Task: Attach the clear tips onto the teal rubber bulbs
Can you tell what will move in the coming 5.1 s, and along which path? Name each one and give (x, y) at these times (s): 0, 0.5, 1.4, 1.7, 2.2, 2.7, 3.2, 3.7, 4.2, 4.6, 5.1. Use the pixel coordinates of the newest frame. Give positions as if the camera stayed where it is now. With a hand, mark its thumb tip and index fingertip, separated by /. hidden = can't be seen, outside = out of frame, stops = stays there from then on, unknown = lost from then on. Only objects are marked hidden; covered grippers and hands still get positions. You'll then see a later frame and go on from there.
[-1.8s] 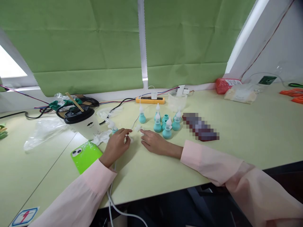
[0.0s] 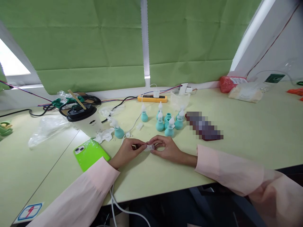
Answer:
teal rubber bulb: (168, 118) (168, 118) (168, 118) (168, 118) (168, 118) (168, 118) (168, 117) (168, 116) (168, 116) hidden (158, 148)
clear plastic connector tube: (150, 148) (149, 147) (148, 147) (148, 146) (144, 144) (145, 143) (145, 144) (145, 144) (144, 144) stops
left hand: (147, 145)/(148, 146) (145, 147)/(150, 145) (149, 152)/(150, 147) (150, 151)/(151, 144) (146, 146)/(145, 142) (146, 146)/(146, 138) (146, 146)/(149, 141) (147, 147)/(148, 141) (146, 146)/(146, 140) (145, 146)/(145, 139) (146, 145)/(148, 136)
right hand: (152, 151)/(149, 144) (150, 151)/(149, 144) (150, 151)/(149, 143) (150, 149)/(150, 143) (172, 114)/(172, 109) (169, 113)/(166, 111) (173, 116)/(167, 113) (174, 119)/(168, 116) unknown

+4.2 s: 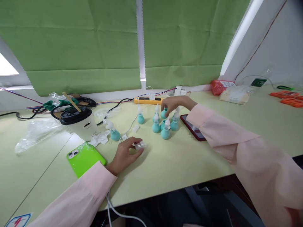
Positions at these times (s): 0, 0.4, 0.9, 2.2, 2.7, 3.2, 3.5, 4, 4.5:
teal rubber bulb: (164, 118) (164, 118) (155, 149) (159, 146) (158, 148) (158, 147) (158, 149) (159, 145) (161, 148)
clear plastic connector tube: (140, 146) (139, 145) (140, 144) (145, 146) (144, 147) (145, 149) (146, 150) (146, 146) (158, 137)
left hand: (142, 148)/(142, 142) (142, 148)/(142, 141) (143, 147)/(144, 138) (144, 147)/(146, 140) (144, 149)/(146, 143) (145, 152)/(146, 145) (146, 155)/(150, 149) (142, 150)/(145, 138) (129, 140)/(134, 136)

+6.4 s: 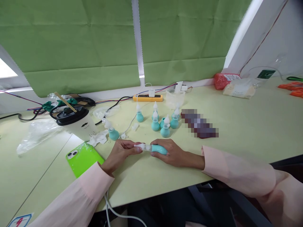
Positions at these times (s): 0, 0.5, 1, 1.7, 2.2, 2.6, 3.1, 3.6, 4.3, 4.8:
teal rubber bulb: (159, 149) (158, 147) (149, 140) (147, 138) stops
clear plastic connector tube: (148, 148) (148, 145) (147, 134) (147, 131) stops
translucent pointed nozzle tip: (141, 147) (141, 143) (146, 130) (147, 127) stops
clear plastic connector tube: (135, 127) (135, 127) (135, 127) (135, 127) (135, 127) (135, 127) (139, 135) (144, 145) stops
small white valve insert: (123, 136) (123, 136) hidden hidden (142, 146) (143, 146) (151, 147) (148, 147) stops
left hand: (141, 149)/(142, 145) (140, 144)/(142, 139) (126, 136)/(129, 129) (131, 140)/(135, 138) (139, 144)/(139, 135) (140, 142)/(141, 138) (135, 129)/(136, 125) (142, 144)/(140, 146) (144, 146)/(139, 149) (145, 147)/(142, 147)
right hand: (152, 154)/(151, 148) (150, 152)/(149, 146) (147, 140)/(148, 137) (148, 139)/(148, 120) (150, 153)/(144, 151) (148, 148)/(145, 148) (151, 148)/(149, 149) (149, 149)/(147, 149) stops

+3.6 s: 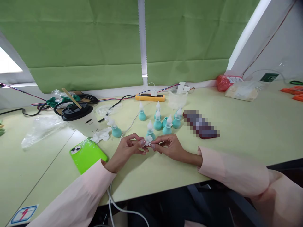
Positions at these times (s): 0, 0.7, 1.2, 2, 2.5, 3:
clear plastic connector tube: (147, 142) (148, 142) (148, 143) (148, 145) (148, 149) (149, 155)
small white valve insert: (150, 144) (149, 145) (150, 145) (150, 145) (151, 149) (153, 153)
left hand: (145, 142)/(143, 143) (147, 143)/(141, 146) (148, 145)/(145, 145) (147, 146)/(149, 142) (148, 148)/(149, 145) (151, 155)/(147, 156)
right hand: (151, 147)/(149, 147) (151, 146)/(150, 149) (151, 147)/(150, 149) (152, 147)/(152, 150) (150, 153)/(148, 145) (150, 160)/(146, 150)

